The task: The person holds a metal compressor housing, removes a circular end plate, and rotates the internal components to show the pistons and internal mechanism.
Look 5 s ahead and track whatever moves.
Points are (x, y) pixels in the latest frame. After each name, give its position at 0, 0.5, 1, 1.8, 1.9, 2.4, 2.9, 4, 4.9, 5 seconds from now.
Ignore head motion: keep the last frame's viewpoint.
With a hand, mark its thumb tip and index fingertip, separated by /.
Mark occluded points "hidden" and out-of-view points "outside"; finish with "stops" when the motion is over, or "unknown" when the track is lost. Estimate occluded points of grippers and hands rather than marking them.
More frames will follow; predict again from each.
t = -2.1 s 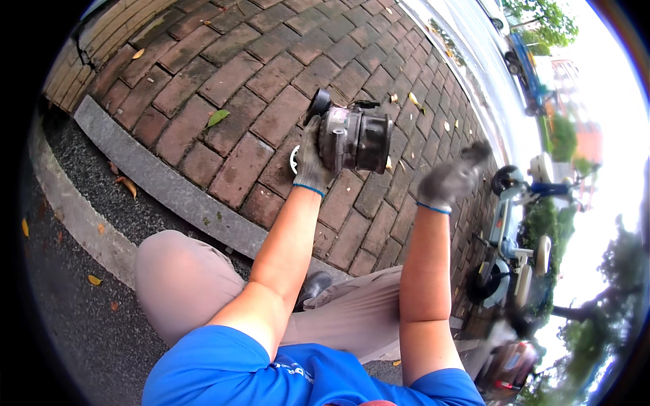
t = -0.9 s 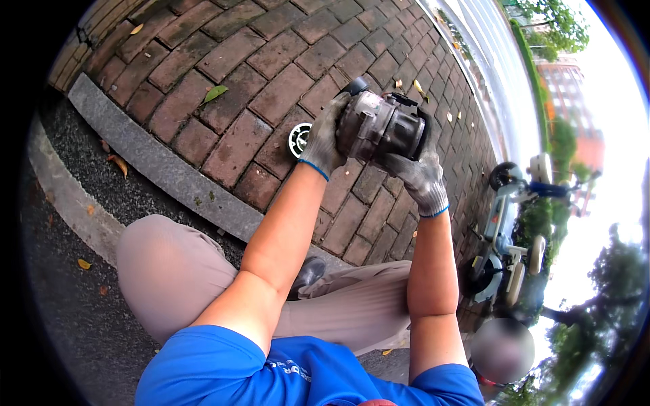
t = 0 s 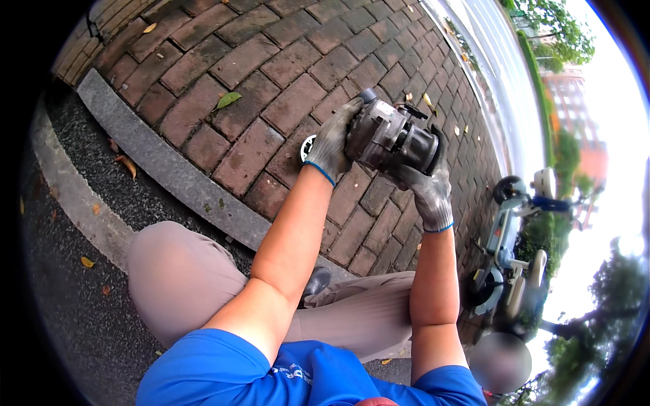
left hand: (358, 102)/(373, 100) (347, 100)/(367, 98) (343, 101)/(372, 104) (352, 99)/(382, 106) (354, 98)/(383, 107) (353, 98)/(380, 107) (360, 105)/(385, 118) (363, 108)/(384, 117) (365, 116)/(380, 121) (365, 116)/(379, 119)
right hand: (394, 164)/(429, 127) (396, 170)/(433, 129) (395, 171)/(440, 124) (407, 174)/(448, 129) (408, 173)/(447, 129) (400, 179)/(453, 125) (401, 186)/(454, 125) (403, 186)/(448, 125) stops

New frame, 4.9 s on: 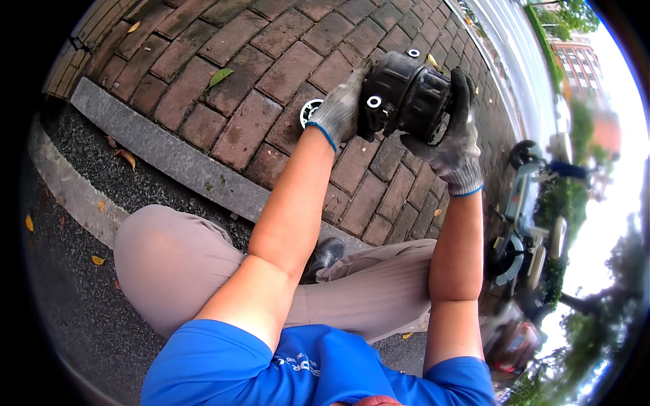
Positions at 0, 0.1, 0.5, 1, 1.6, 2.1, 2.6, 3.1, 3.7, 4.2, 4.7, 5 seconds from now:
metal compressor housing: (405, 98) (405, 99) (408, 98) (404, 103) (391, 100) (380, 102) (382, 102) (355, 93) (339, 102) (282, 71) (258, 84) (234, 95)
circular metal end cover: (311, 113) (311, 113) (311, 113) (311, 113) (311, 113) (311, 113) (311, 113) (311, 113) (311, 113) (311, 113) (311, 113) (325, 110)
left hand: (363, 72)/(380, 77) (363, 72)/(380, 75) (360, 59)/(395, 66) (357, 68)/(387, 66) (340, 66)/(369, 58) (334, 63)/(368, 58) (316, 60)/(369, 58) (367, 74)/(357, 64) (360, 101)/(359, 84) (231, 62)/(265, 41) (223, 67)/(260, 47) (205, 78)/(239, 57)
right hand: (406, 141)/(456, 73) (406, 141)/(455, 75) (414, 147)/(447, 79) (413, 158)/(453, 82) (397, 148)/(436, 79) (376, 158)/(433, 83) (373, 169)/(439, 91) (386, 145)/(425, 77) (339, 149)/(391, 81) (425, 86)/(427, 87) (348, 129)/(349, 130) (328, 110)/(327, 113)

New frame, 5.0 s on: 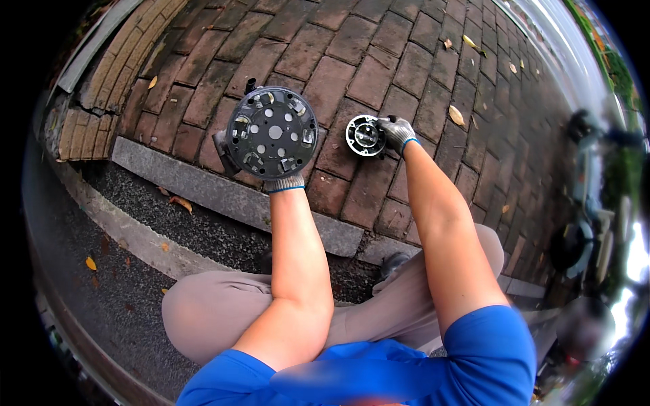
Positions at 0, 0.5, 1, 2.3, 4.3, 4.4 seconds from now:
metal compressor housing: (270, 133) (288, 129) (294, 109) (383, 112) (349, 131) (345, 131)
circular metal end cover: (366, 135) (363, 133) (380, 95) (469, 194) (435, 196) (429, 199)
left hand: (236, 124)/(264, 94) (251, 127)/(278, 101) (248, 121)/(271, 89) (374, 96)/(382, 82) (392, 120)/(376, 106) (390, 118)/(374, 108)
right hand: (377, 121)/(378, 124) (382, 118)/(381, 123) (419, 69)/(412, 72) (462, 137)/(496, 106) (409, 185)/(407, 131) (416, 177)/(409, 129)

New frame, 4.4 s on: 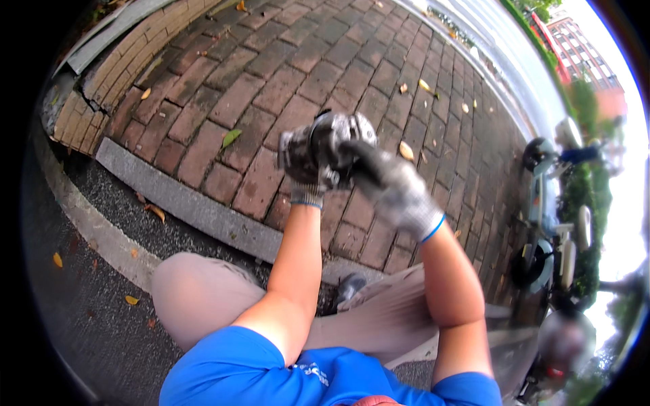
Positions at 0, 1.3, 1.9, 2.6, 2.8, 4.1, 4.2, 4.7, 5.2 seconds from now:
metal compressor housing: (303, 152) (344, 156) (344, 148) (344, 147) (344, 147) (360, 146) (364, 148) (355, 147) (356, 147)
circular metal end cover: (344, 145) (383, 158) (448, 138) (447, 146) (442, 149) (431, 149) (428, 152) (392, 153) (391, 152)
left hand: (338, 141)/(326, 134) (365, 149)/(365, 134) (335, 135)/(346, 125) (309, 126)/(327, 119) (306, 126)/(327, 119) (326, 133)/(344, 117) stops
right hand: (355, 178)/(349, 143) (391, 178)/(391, 117) (463, 130)/(444, 112) (464, 136)/(449, 116) (465, 136)/(441, 118) (435, 146)/(432, 106) (422, 163)/(427, 101) (395, 173)/(404, 108) (390, 176)/(403, 107)

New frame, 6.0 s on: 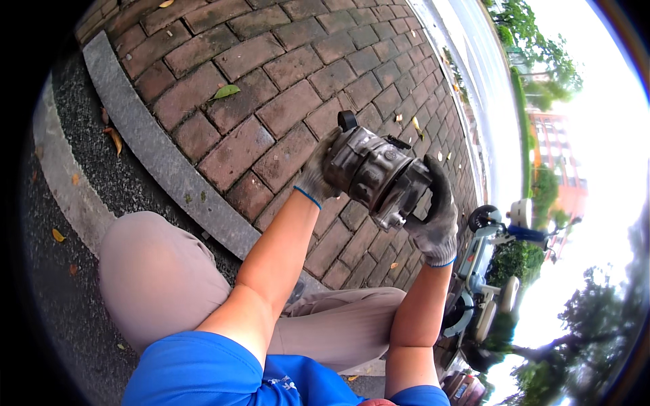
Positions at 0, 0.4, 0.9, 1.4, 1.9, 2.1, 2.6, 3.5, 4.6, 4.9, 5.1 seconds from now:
metal compressor housing: (367, 166) (361, 164) (358, 159) (359, 159) (360, 157) (356, 154) (362, 159) (352, 160) (358, 163) (363, 165) (366, 165)
circular metal end cover: (406, 193) (402, 190) (403, 181) (404, 179) (431, 185) (427, 180) (432, 186) (428, 194) (403, 180) (408, 183) (410, 182)
left hand: (332, 129)/(361, 130) (323, 125)/(356, 129) (322, 132)/(349, 126) (325, 127)/(345, 126) (323, 127)/(347, 124) (329, 129)/(349, 125) (325, 127)/(349, 124) (367, 147)/(363, 142) (326, 135)/(355, 130) (331, 130)/(356, 129) (334, 130)/(355, 130)
right hand: (395, 211)/(429, 160) (393, 212)/(427, 164) (411, 203)/(425, 157) (406, 178)/(414, 150) (466, 193)/(447, 167) (464, 191)/(444, 163) (470, 200)/(454, 168) (447, 197)/(441, 157) (387, 193)/(421, 154) (402, 191)/(427, 154) (408, 186)/(430, 156)

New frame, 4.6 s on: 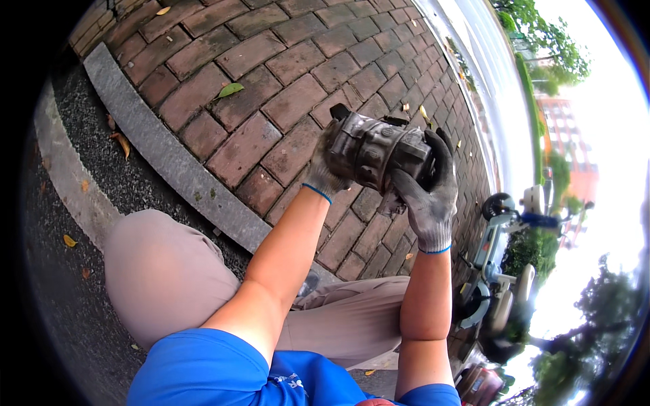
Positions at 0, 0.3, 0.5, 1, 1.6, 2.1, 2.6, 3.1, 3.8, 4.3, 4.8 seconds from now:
circular metal end cover: (408, 162) (414, 164) (416, 164) (416, 166) (417, 165) (414, 163) (406, 160) (406, 160) (405, 160) (402, 160) (394, 158)
left hand: (330, 124)/(359, 117) (334, 119)/(359, 116) (337, 119)/(358, 117) (335, 119)/(358, 116) (333, 118)/(355, 113) (336, 118)/(354, 115) (318, 120)/(343, 112) (320, 119)/(349, 112) (344, 134)/(361, 121) (345, 133)/(358, 121) (347, 134)/(362, 126)
right hand: (393, 176)/(426, 135) (408, 172)/(432, 135) (414, 167)/(435, 137) (414, 166)/(431, 138) (417, 159)/(431, 136) (421, 154)/(424, 134) (404, 157)/(419, 132) (403, 157)/(417, 134) (396, 165)/(420, 134) (389, 168)/(418, 134) (383, 165)/(407, 130)

